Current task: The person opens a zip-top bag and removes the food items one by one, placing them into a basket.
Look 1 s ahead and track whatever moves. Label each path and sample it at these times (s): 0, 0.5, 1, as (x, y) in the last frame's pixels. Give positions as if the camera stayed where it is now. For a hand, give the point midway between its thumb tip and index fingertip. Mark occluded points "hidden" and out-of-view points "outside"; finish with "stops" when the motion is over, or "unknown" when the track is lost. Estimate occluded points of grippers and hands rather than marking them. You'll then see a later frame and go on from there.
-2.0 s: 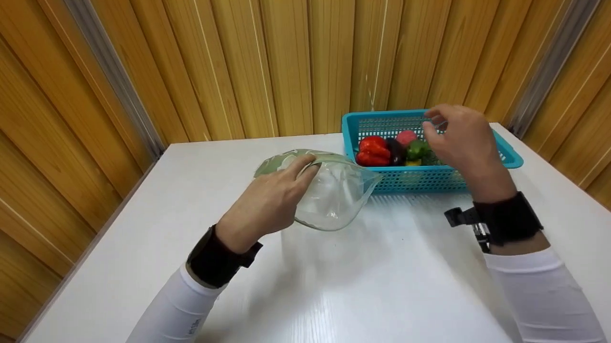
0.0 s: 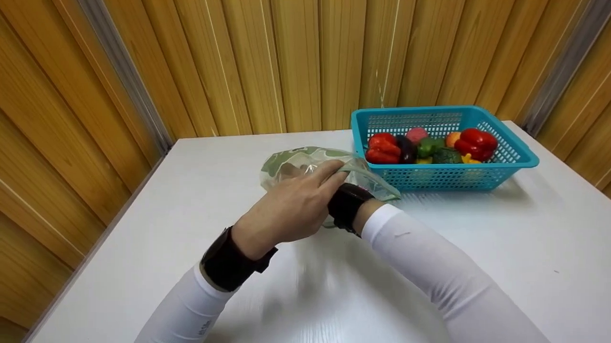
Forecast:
left hand: (341, 191) (340, 193) (324, 184)

